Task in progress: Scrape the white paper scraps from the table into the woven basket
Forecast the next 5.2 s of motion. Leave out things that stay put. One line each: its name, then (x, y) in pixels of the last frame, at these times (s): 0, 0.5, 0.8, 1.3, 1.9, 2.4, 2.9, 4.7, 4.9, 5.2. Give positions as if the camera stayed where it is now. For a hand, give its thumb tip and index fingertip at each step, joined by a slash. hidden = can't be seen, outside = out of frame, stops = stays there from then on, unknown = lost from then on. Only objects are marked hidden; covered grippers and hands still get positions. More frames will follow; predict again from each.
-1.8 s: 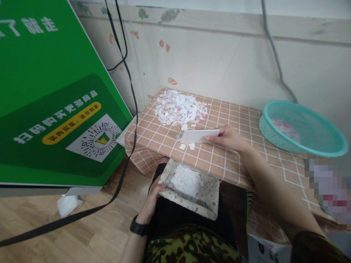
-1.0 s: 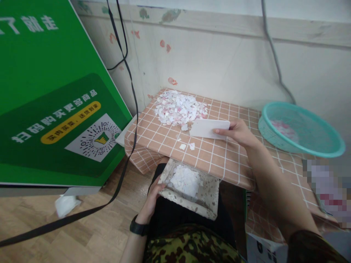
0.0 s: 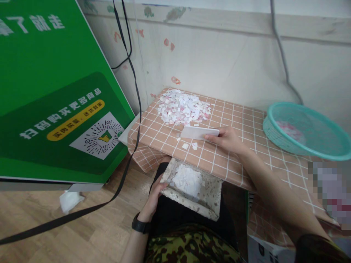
white plastic scraper: (200, 133) (198, 137) (195, 143) (182, 156) (238, 142) (233, 134) (205, 133) (211, 132) (205, 136) (217, 129)
right hand: (205, 138)/(208, 141) (203, 140)/(199, 138) (200, 150)/(192, 147) (193, 170)/(179, 159) (239, 151)/(238, 155) (236, 141)/(235, 146) (208, 140)/(213, 150) (215, 138)/(216, 144) (210, 141)/(211, 144) (220, 135)/(219, 136)

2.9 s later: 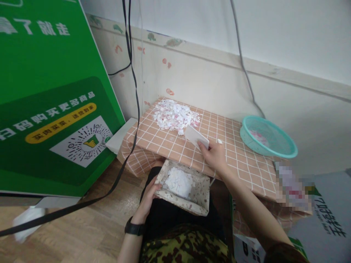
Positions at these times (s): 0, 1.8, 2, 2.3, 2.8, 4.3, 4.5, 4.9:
woven basket: (183, 188) (183, 188) (183, 188) (183, 188) (182, 188) (168, 177) stops
white plastic scraper: (196, 137) (202, 136) (197, 140) (206, 135) (195, 139) (192, 151) (191, 145) (192, 142)
left hand: (160, 184)/(163, 175) (160, 184)/(163, 177) (161, 184)/(163, 175) (160, 184)/(163, 175) (160, 185)/(163, 175) (142, 171)/(145, 172) stops
right hand: (200, 142)/(204, 152) (205, 141)/(205, 147) (201, 144)/(202, 147) (209, 138)/(208, 140) (200, 143)/(202, 149) (196, 155)/(198, 163) (195, 150)/(198, 157) (196, 145)/(201, 155)

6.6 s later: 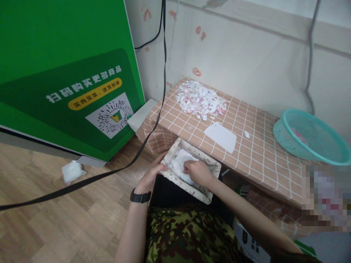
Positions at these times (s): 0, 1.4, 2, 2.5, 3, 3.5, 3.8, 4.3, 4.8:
small white paper strip: (247, 134) (247, 134) (247, 134) (247, 131) (248, 132) (249, 130) (246, 128) (241, 121) (224, 121)
right hand: (188, 169)/(187, 171) (249, 123)/(247, 126) (255, 124)/(251, 124) (250, 134)/(248, 135) (252, 135)/(251, 135) (250, 133)/(250, 130) (248, 132)/(246, 130) (239, 125)/(242, 125) (224, 123)/(226, 125)

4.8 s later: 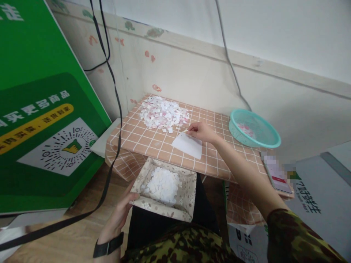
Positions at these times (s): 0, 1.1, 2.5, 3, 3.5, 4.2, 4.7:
small white paper strip: (186, 131) hidden (170, 137) stops
left hand: (137, 192)/(140, 178) (137, 194)/(142, 177) (136, 197)/(141, 179) (138, 200)/(143, 178) stops
right hand: (186, 133)/(189, 134) (160, 146)/(158, 146) (189, 157)/(186, 155) (170, 187)/(171, 186) (180, 188)/(178, 191) (167, 199)/(168, 201) (167, 197)/(167, 201)

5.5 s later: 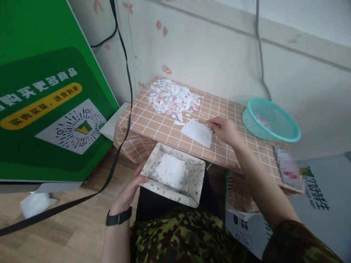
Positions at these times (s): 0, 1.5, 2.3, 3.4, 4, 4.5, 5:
white plastic scraper: (197, 133) (197, 133) (197, 133) (197, 133) (197, 133) (198, 133) (207, 130)
left hand: (146, 177)/(150, 162) (148, 178)/(152, 161) (147, 178)/(151, 161) (142, 183)/(148, 163) (144, 181)/(149, 161) (143, 179)/(149, 166) (148, 177)/(152, 167)
right hand: (211, 125)/(204, 125) (178, 169)/(178, 167) (180, 166)/(178, 170) (188, 170)/(186, 169) (176, 172)/(169, 170) (204, 142)/(207, 128) (212, 133)/(218, 128)

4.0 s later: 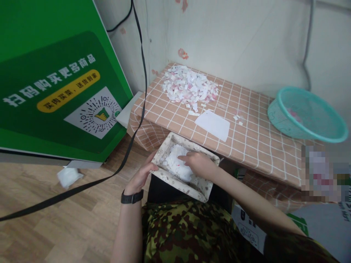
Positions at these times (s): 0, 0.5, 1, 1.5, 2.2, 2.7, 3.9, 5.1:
white plastic scraper: (213, 125) (214, 124) (225, 121) (238, 110) (219, 106) (258, 109) (274, 130) (228, 114)
left hand: (156, 167)/(162, 149) (155, 165)/(161, 154) (160, 164)/(164, 155) (168, 162)/(170, 154) (168, 159)/(167, 149) (169, 159)/(168, 148) (169, 159)/(168, 148) (165, 154)/(166, 150)
right hand: (187, 162)/(180, 160) (220, 135)/(225, 119) (231, 125)/(238, 121) (245, 112)/(242, 110) (226, 117)/(220, 110) (262, 111)/(257, 117) (281, 131)/(277, 138) (232, 120)/(225, 116)

